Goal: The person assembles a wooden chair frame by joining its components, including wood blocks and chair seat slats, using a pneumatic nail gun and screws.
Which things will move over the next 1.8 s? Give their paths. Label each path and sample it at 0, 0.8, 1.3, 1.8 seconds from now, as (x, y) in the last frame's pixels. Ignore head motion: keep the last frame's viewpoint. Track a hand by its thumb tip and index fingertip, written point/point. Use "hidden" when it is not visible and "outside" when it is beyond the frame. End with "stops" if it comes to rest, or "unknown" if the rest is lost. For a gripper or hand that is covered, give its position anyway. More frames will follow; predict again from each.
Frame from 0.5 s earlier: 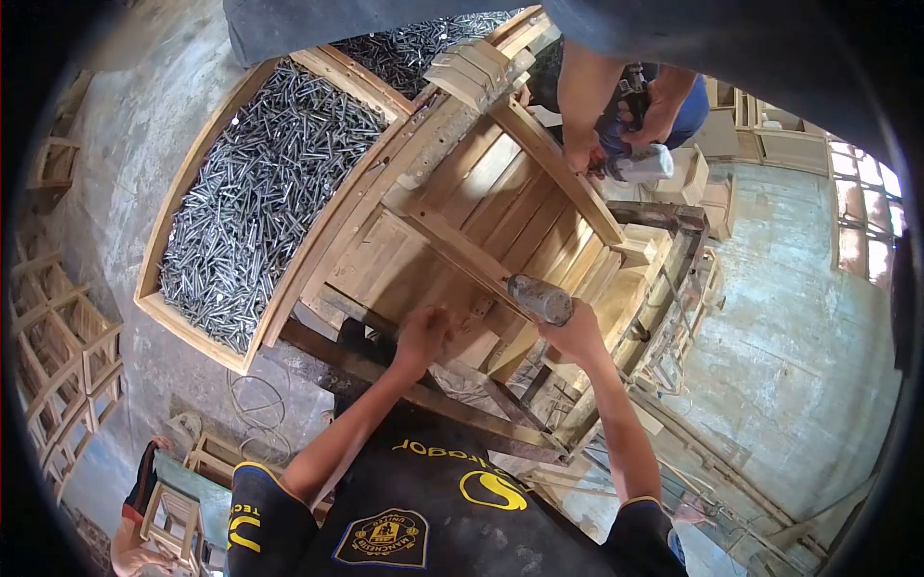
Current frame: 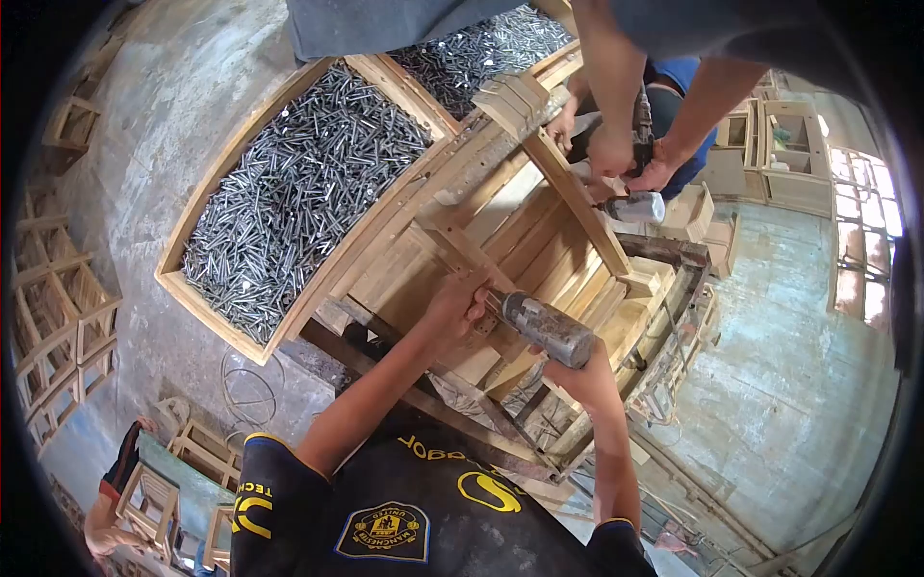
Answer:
grey pneumatic screw gun: (547, 329) (517, 257) (502, 236) (509, 295)
left hand: (484, 265)/(485, 283) (459, 214)/(469, 231) (445, 250)/(457, 266) (451, 88)/(448, 74)
right hand: (550, 362)/(543, 342) (525, 292)/(519, 278) (504, 267)/(508, 257) (503, 329)/(510, 304)

